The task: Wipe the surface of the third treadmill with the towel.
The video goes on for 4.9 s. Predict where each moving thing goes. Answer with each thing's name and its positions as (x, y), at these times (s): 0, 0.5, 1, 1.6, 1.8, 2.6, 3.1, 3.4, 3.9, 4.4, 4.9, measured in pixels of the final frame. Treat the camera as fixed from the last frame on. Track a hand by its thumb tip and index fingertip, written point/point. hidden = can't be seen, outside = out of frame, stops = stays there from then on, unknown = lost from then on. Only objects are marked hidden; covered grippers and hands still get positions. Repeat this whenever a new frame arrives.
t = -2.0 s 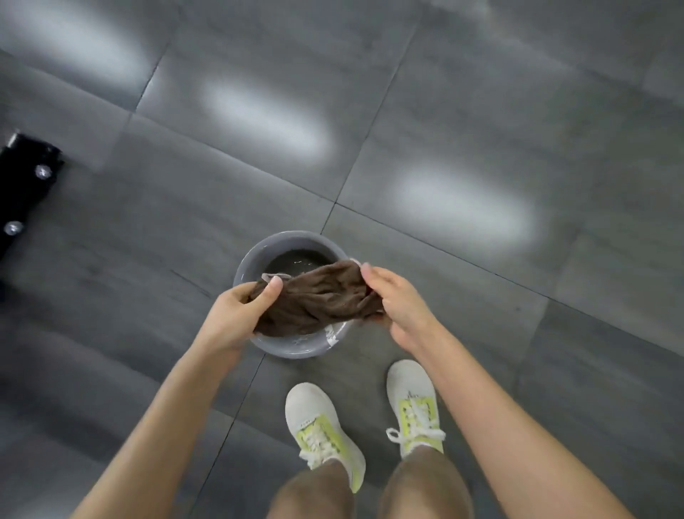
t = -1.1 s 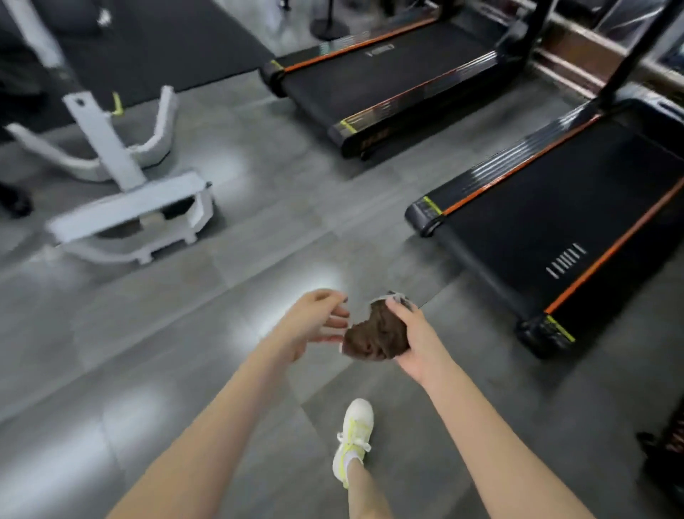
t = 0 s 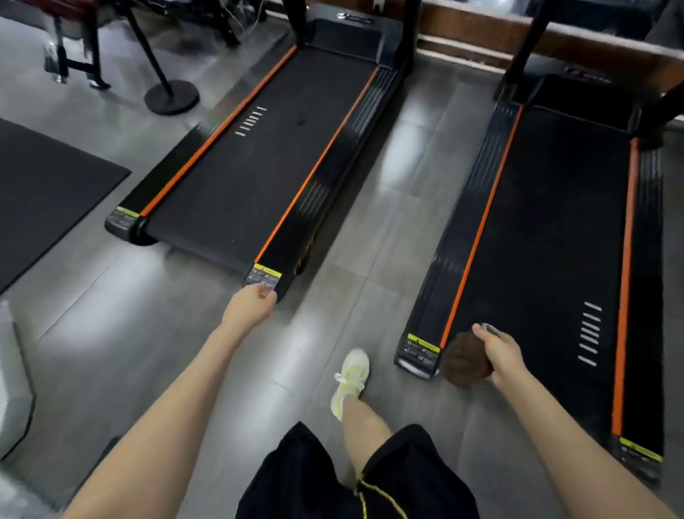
brown towel: (467, 358) (412, 187) (378, 92) (354, 85) (358, 90) (363, 73) (362, 78) (366, 73) (354, 68) (353, 67) (337, 63)
left hand: (270, 294)/(272, 307) (276, 197)/(279, 208) (278, 135)/(282, 144) (310, 129)/(310, 136) (320, 127)/(319, 133) (340, 105)/(337, 103) (344, 88)/(342, 86) (336, 78)/(332, 76) (330, 79)/(323, 79) stops
right hand: (469, 329)/(473, 335) (406, 160)/(412, 163) (362, 72)/(369, 75) (342, 78)/(343, 75) (347, 80)/(348, 78) (355, 67)/(356, 60) (359, 78)/(356, 77) (363, 71)/(361, 69) (349, 69)/(347, 66) (350, 71)/(346, 66) (333, 65)/(331, 62)

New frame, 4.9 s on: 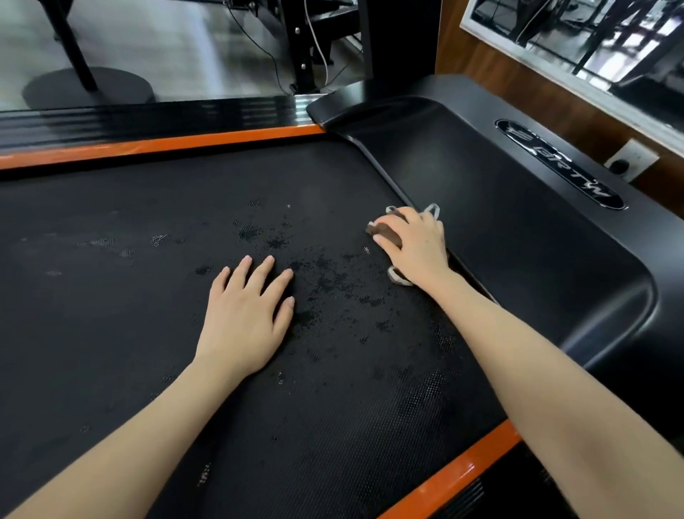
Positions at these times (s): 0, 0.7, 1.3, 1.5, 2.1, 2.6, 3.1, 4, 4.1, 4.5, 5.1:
brown towel: (398, 238) (405, 246) (433, 296) (423, 274) (366, 261) (367, 247) (368, 250) (375, 182) (368, 182) (361, 187) (358, 164)
left hand: (288, 297)/(282, 280) (288, 295)/(281, 278) (290, 298)/(282, 280) (275, 277)/(265, 262) (263, 252)/(257, 227) (263, 252)/(255, 227) (261, 251)/(256, 224) (253, 222)/(242, 195) stops
right hand: (377, 236)/(379, 223) (385, 245)/(391, 236) (404, 311)/(414, 270) (403, 276)/(405, 263) (343, 269)/(354, 253) (343, 255)/(344, 240) (342, 247)/(350, 236) (356, 174)/(369, 170) (349, 170)/(365, 170) (339, 180)/(350, 175) (344, 158)/(359, 152)

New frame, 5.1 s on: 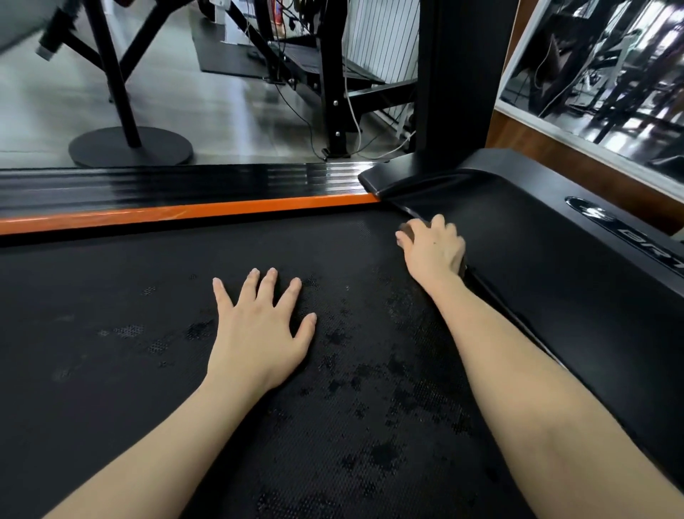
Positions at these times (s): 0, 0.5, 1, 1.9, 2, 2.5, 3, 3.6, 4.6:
brown towel: (417, 238) (389, 238) (356, 219) (412, 293) (446, 280) (424, 346) (422, 350) (496, 461) outside
left hand: (313, 311)/(296, 272) (315, 310)/(297, 273) (312, 314)/(291, 292) (307, 308)/(296, 273) (307, 306)/(294, 274) (314, 320)/(299, 299) outside/(295, 461) outside/(294, 455) outside/(304, 440)
right hand: (402, 231)/(417, 225) (372, 238)/(379, 221) (338, 209)/(348, 203) (398, 300)/(393, 277) (428, 276)/(429, 259) (408, 348)/(397, 323) (408, 356)/(405, 327) (476, 475)/(465, 433) outside

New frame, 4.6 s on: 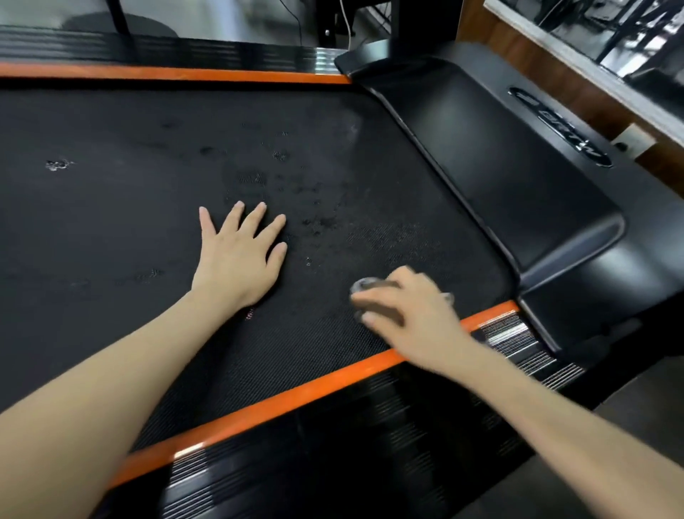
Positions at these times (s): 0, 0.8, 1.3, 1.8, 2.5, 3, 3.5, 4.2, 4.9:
brown towel: (382, 302) (363, 216) (340, 198) (340, 177) (319, 151) (316, 135) (321, 115) (307, 103) (284, 83)
left hand: (282, 241)/(279, 212) (250, 219)/(245, 203) (232, 208)/(226, 199) (232, 211)/(227, 205) (224, 150)/(221, 141) (224, 151)/(220, 144) (225, 154)/(220, 150) (200, 130)/(195, 120) (198, 132)/(196, 124)
right hand: (361, 312)/(352, 294) (341, 210)/(346, 197) (319, 190)/(325, 182) (321, 169)/(329, 164) (300, 145)/(308, 140) (293, 129)/(306, 127) (306, 106)/(321, 108) (293, 97)/(311, 90) (268, 80)/(292, 78)

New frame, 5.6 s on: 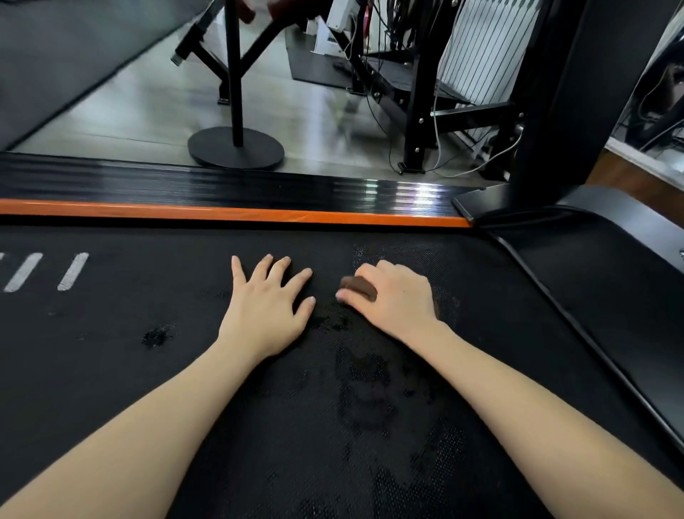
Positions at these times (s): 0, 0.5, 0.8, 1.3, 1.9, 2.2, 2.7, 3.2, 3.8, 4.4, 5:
brown towel: (363, 288) (381, 345) (372, 305) (422, 360) (412, 474) (420, 443) (512, 515) outside outside outside outside
left hand: (314, 296)/(309, 263) (312, 294)/(308, 263) (313, 294)/(308, 263) (312, 294)/(307, 265) (295, 425)/(288, 385) outside/(243, 487) outside/(246, 480) outside/(250, 468) outside/(258, 465) outside/(256, 470) (229, 493)/(240, 404)
right hand: (338, 290)/(358, 279) (353, 349)/(386, 340) (346, 305)/(367, 298) (396, 358)/(420, 350) (378, 474)/(400, 456) (390, 442)/(411, 427) (481, 511)/(495, 483) outside outside outside outside

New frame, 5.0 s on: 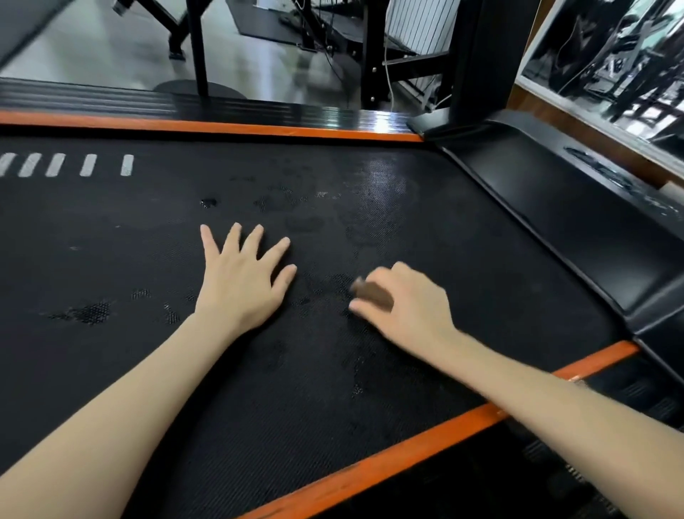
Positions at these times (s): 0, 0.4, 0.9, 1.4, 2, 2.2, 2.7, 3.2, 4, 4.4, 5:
brown towel: (374, 294) (359, 249) (351, 216) (339, 214) (334, 187) (320, 221) (319, 185) (319, 166) (285, 149) (294, 171) (279, 253)
left hand: (293, 262)/(282, 235) (291, 261)/(284, 241) (289, 263)/(282, 249) (285, 268)/(279, 257) (250, 217)/(235, 204) (248, 225)/(234, 215) (249, 220)/(234, 214) (237, 202)/(231, 192) (237, 206)/(232, 197) (237, 202)/(222, 196) (233, 205)/(222, 184)
right hand: (349, 301)/(365, 286) (338, 243)/(354, 207) (335, 218)/(338, 207) (323, 217)/(327, 214) (320, 182)/(325, 182) (308, 231)/(307, 227) (304, 189)/(307, 181) (306, 165)/(310, 161) (273, 145)/(280, 142) (283, 167)/(286, 163) (265, 250)/(270, 244)

